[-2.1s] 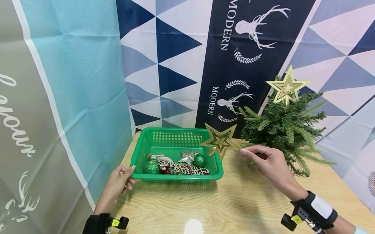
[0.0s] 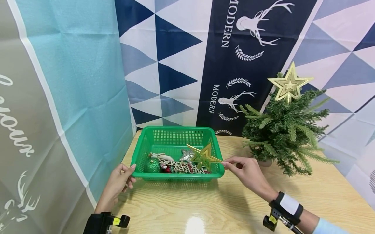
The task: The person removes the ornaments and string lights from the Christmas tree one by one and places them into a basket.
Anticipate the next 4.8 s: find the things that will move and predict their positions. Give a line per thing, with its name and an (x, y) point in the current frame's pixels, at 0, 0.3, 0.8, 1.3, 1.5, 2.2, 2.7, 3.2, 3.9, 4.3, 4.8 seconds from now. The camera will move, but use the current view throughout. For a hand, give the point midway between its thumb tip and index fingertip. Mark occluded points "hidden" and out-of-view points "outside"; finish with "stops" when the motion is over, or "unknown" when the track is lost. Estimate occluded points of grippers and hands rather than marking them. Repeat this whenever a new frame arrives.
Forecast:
gold star tree topper: (204, 157) (203, 158) (202, 159) (196, 151) stops
gold star tree topper: (290, 85) (290, 85) (290, 85) (290, 85) (290, 85) (290, 85) (297, 85) (312, 67) (276, 77) (266, 89) (259, 100)
right hand: (229, 164) (228, 167) (228, 174) (283, 130) (328, 82) (327, 80) (330, 81) (349, 71) (314, 83) (302, 95) (295, 105)

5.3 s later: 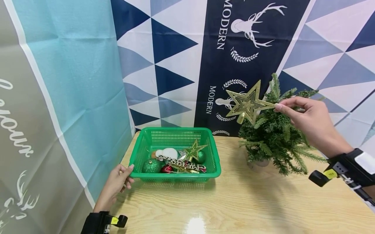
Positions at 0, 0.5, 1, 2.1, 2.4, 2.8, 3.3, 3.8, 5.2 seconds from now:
gold star tree topper: (248, 105) (247, 110) (239, 115) (229, 125) (227, 128) (225, 132) (218, 140) (211, 146) hidden
right hand: (284, 109) (282, 114) (275, 117) (262, 126) (260, 129) (257, 133) (249, 140) (240, 144) unknown

